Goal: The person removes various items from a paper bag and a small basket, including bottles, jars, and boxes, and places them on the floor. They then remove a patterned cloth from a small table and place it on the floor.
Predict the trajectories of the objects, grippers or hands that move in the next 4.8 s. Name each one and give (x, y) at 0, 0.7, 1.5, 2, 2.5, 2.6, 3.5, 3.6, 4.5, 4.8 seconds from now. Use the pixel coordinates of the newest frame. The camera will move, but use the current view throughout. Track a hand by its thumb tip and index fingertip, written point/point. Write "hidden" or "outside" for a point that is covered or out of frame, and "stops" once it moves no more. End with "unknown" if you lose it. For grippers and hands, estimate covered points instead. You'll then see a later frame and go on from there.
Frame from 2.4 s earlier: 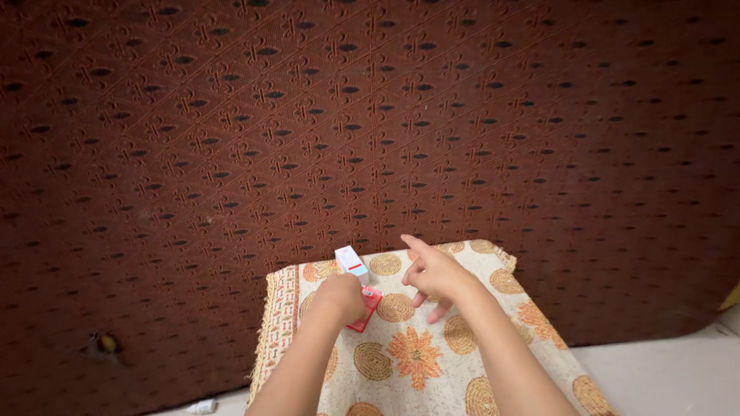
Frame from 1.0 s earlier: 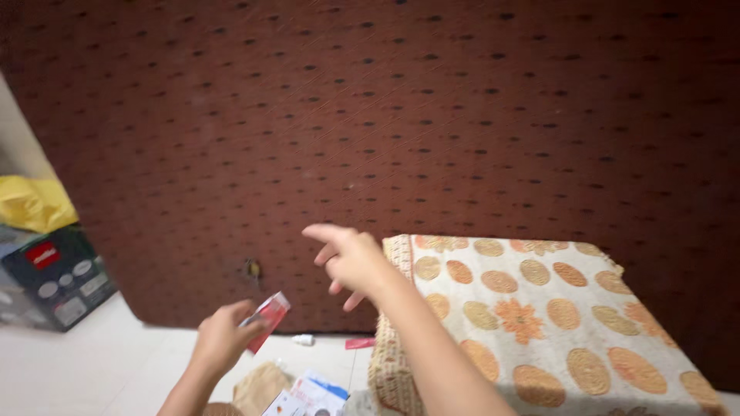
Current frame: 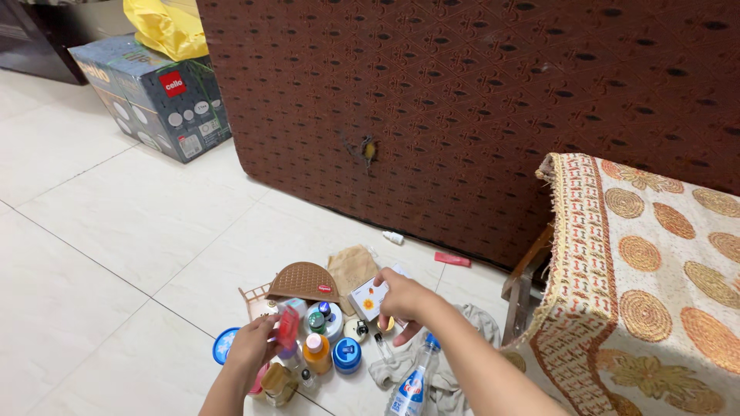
cream and orange patterned cloth: (647, 289) (647, 289) (639, 304) (633, 308) (691, 308) (711, 318) (709, 324) (698, 316) (722, 297) outside
left hand: (272, 320)/(280, 321) (292, 250)/(300, 255) (550, 287)/(521, 289) (526, 273)/(493, 272) outside outside outside outside outside (707, 225)/(686, 144)
right hand: (386, 323)/(377, 284) (494, 252)/(476, 220) outside outside unknown

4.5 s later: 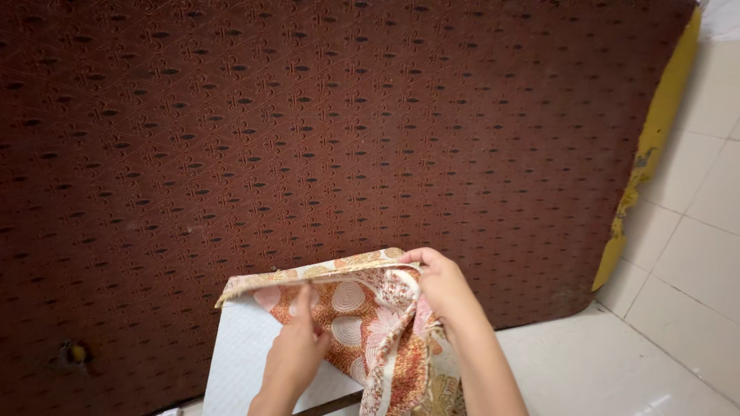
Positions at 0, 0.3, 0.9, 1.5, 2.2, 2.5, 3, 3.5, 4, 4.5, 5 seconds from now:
cream and orange patterned cloth: (370, 318) (379, 313) (499, 235) (665, 261) (592, 283) (600, 272) (609, 291) (588, 280) (570, 296) (524, 364) (524, 364)
left hand: (324, 334)/(304, 278) (287, 310)/(250, 270) (379, 148)/(378, 138) (534, 122)/(534, 112) (504, 147)/(505, 146) (531, 174)/(534, 167) (671, 228)/(651, 220) (636, 224)/(631, 212) (622, 232)/(612, 223) (577, 153)/(498, 132) (263, 220)/(222, 196)
right hand: (413, 275)/(397, 263) (428, 265)/(411, 250) (612, 147)/(617, 127) outside (739, 212)/outside (685, 197)/(691, 193) (653, 200)/(659, 183) (665, 185)/(641, 143) outside (694, 135)/(680, 78) (483, 129)/(466, 60)

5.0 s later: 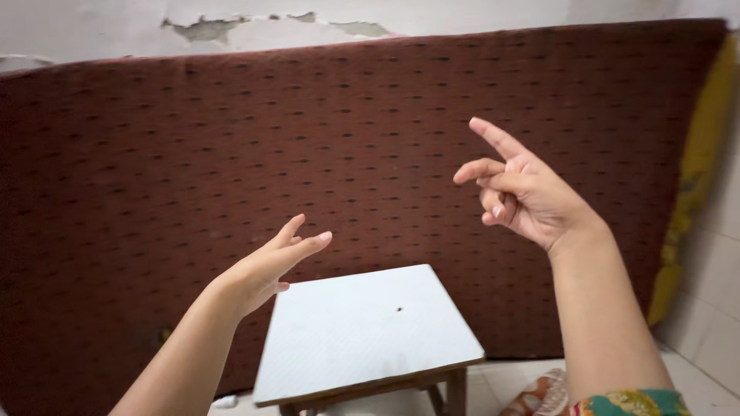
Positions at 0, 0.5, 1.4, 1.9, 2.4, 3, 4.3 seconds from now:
clear spray bottle with blue collar: hidden hidden outside outside (149, 394) (296, 273) outside
crumpled grey rag: hidden hidden outside outside (190, 377) (366, 310) (366, 310)
left hand: (329, 236)/(295, 220) (308, 368)/(298, 316) outside outside (166, 373)/(156, 360) (325, 244)/(310, 233) outside
right hand: (484, 173)/(475, 123) (397, 224)/(386, 181) (260, 334)/(241, 327) (258, 335)/(244, 337) (271, 341)/(258, 333) (425, 227)/(412, 204) outside/(187, 409)

